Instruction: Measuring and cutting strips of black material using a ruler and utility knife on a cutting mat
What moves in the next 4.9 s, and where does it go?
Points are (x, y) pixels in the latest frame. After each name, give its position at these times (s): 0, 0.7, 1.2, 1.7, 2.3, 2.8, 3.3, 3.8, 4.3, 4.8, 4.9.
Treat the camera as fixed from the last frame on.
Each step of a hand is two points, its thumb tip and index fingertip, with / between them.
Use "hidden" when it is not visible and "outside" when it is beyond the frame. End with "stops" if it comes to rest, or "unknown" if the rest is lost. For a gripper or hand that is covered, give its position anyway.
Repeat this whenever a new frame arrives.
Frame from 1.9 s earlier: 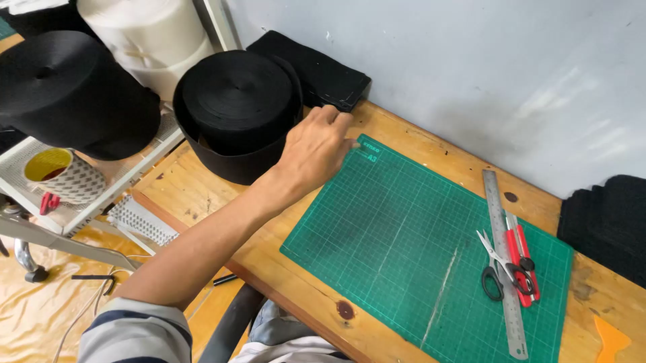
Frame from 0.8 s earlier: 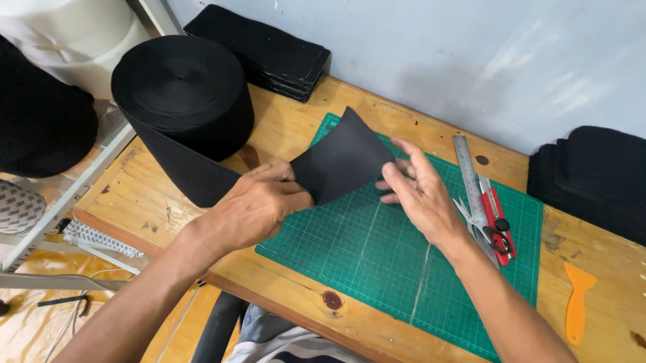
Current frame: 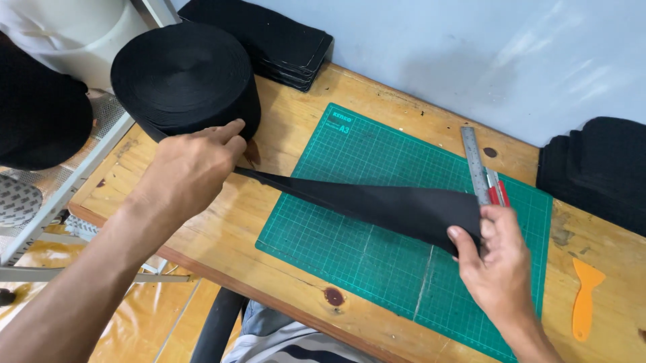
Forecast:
black fabric strip with its roll: (328, 196) (331, 225) (335, 233) (335, 228) (357, 237) (388, 236) (347, 219) (358, 213) (366, 209) (376, 214) (377, 216)
steel ruler: (480, 187) (480, 187) (480, 187) (480, 187) (480, 187) (480, 187) (480, 187) (480, 187) (501, 196) stops
black-handled scissors: (488, 221) (488, 221) (488, 221) (488, 221) (488, 221) (488, 221) (488, 221) (488, 221) (518, 202) (535, 215) (535, 215)
red utility knife: (498, 192) (498, 192) (498, 192) (498, 192) (498, 192) (498, 192) (498, 192) (498, 192) (534, 194) (549, 206) (549, 206)
left hand: (211, 159)/(231, 155) (276, 250)/(274, 215) (276, 195)/(266, 180) (314, 155)/(268, 116) (350, 218)/(343, 185) (351, 228)/(402, 228) (433, 283)/(455, 234) (418, 292)/(445, 269) (419, 280)/(447, 255) (420, 270)/(448, 243) (419, 275)/(449, 243)
right hand: (453, 231)/(473, 215) (474, 288)/(511, 281) (482, 287)/(480, 280) (501, 294)/(496, 287) (505, 292)/(503, 287) (502, 294)/(497, 284) (499, 279)/(494, 268) (473, 227)/(502, 202) (505, 210)/(513, 188) (506, 277)/(517, 243) (502, 275)/(518, 243)

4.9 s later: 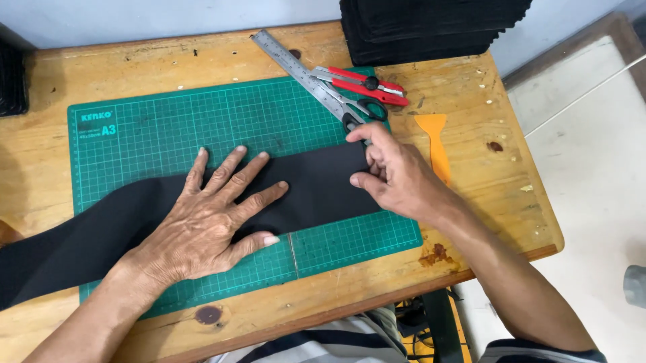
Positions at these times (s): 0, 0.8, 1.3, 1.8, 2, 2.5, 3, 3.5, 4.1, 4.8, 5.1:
black fabric strip with its roll: (197, 207) (209, 206) (214, 208) (222, 206) (225, 206) (229, 202) (229, 196) (234, 197) (238, 196) stops
left hand: (272, 238)/(285, 185) (283, 234)/(297, 182) (284, 234)/(296, 183) (285, 233)/(300, 186) (285, 233)/(301, 186) (284, 233)/(300, 186) (346, 211)/(336, 179) (367, 214)/(363, 157) stops
right hand: (354, 180)/(349, 142) (363, 170)/(371, 164) (366, 163)/(378, 154) (369, 183)/(375, 152) (371, 180)/(364, 176) (372, 197)/(362, 160) (372, 195)/(365, 163) (379, 199)/(366, 163) (378, 201)/(366, 164) (379, 195)/(372, 157) (379, 196)/(371, 158)

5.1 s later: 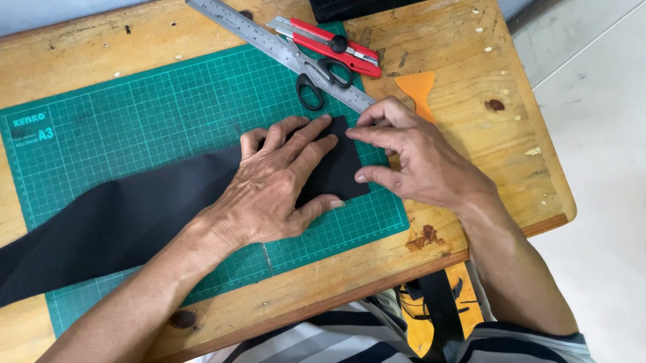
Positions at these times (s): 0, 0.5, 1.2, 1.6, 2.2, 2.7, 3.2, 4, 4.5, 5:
black fabric strip with its roll: (194, 192) (195, 193) (180, 198) (134, 213) (109, 226) (128, 213) (157, 210) (178, 195) (183, 193) (188, 194)
left hand: (340, 204)/(333, 137) (340, 203)/(333, 137) (333, 203)/(331, 137) (267, 204)/(276, 159) (230, 216)/(234, 171) (234, 216)/(254, 177) (257, 215)/(259, 178) (342, 184)/(333, 146) (342, 185)/(328, 158) (340, 185)/(334, 145)
right hand: (356, 178)/(344, 135) (355, 178)/(344, 134) (349, 187)/(339, 137) (351, 189)/(338, 140) (351, 189)/(335, 139) (351, 188)/(335, 138) (350, 188)/(339, 140) (353, 190)/(347, 123) (351, 192)/(343, 121) (355, 192)/(339, 146)

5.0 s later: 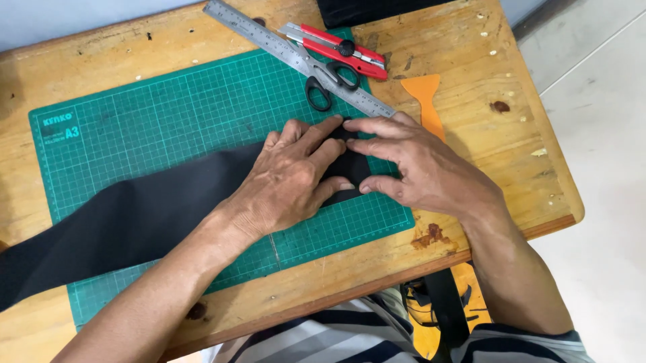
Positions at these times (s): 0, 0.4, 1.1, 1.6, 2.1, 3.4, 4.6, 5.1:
black fabric strip with its roll: (202, 190) (189, 195) (107, 230) (93, 232) (80, 235) (188, 207) (186, 207) (191, 202)
left hand: (346, 184)/(341, 145) (333, 189)/(338, 143) (221, 220)/(222, 167) (192, 234)/(198, 178) (176, 241)/(188, 193) (175, 232)/(175, 200) (178, 242)/(175, 202) (181, 240)/(178, 201)
right hand: (361, 190)/(345, 146) (360, 188)/(344, 144) (361, 190)/(344, 147) (365, 188)/(345, 146) (365, 189)/(346, 148) (364, 189)/(346, 147) (362, 188)/(346, 149) (364, 117)/(365, 103)

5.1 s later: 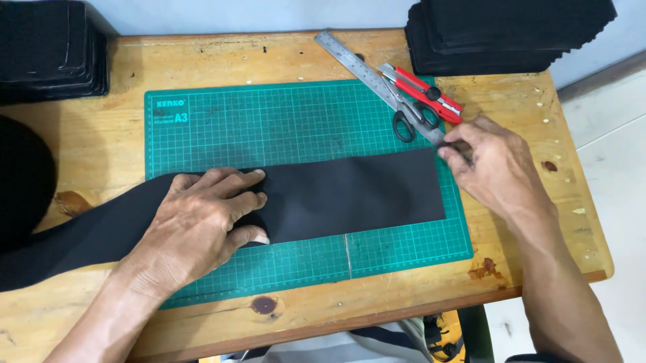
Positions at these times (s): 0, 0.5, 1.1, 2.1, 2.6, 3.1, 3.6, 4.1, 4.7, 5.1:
black fabric strip with its roll: (278, 202) (274, 203) (274, 204) (276, 205) (274, 203) (272, 206) (287, 204) (284, 205) (293, 201) (299, 200)
steel ruler: (389, 95) (387, 96) (388, 96) (407, 96) (452, 85) (312, 181) (262, 186) (267, 187) stops
left hand: (262, 236)/(265, 199) (261, 235)/(264, 198) (261, 236)/(264, 199) (261, 237)/(264, 199) (261, 236)/(263, 198) (262, 236)/(261, 200) (252, 228)/(247, 202) (265, 221)/(258, 177) (269, 229)/(263, 180) (269, 232)/(266, 180)
right hand: (443, 155)/(445, 143) (444, 158)/(452, 147) (454, 162)/(456, 147) (463, 150)/(471, 117) (493, 162)/(512, 129) (305, 293)/(296, 268) (262, 295)/(270, 248) (264, 278)/(273, 234) (437, 171)/(446, 162) (430, 184)/(434, 149)

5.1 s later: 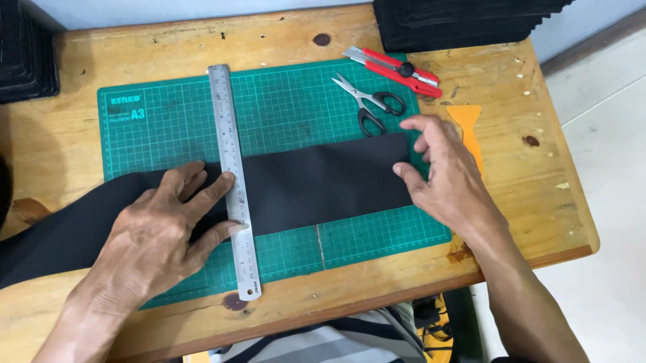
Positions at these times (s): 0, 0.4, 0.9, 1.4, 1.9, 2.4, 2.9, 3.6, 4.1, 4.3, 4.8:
left hand: (233, 230)/(225, 176) (234, 232)/(228, 178) (231, 233)/(229, 180) (229, 235)/(229, 180) (228, 236)/(229, 181) (227, 237)/(226, 183) (227, 239)/(228, 182) (221, 239)/(224, 186) stops
right hand: (399, 168)/(401, 132) (389, 144)/(375, 127) (396, 170)/(407, 141) (404, 167)/(398, 165) (402, 181)/(395, 166) (403, 187)/(394, 163) (405, 190)/(396, 150) (405, 200)/(396, 152) (413, 201)/(401, 154) (412, 197)/(402, 150) (410, 201)/(399, 154)

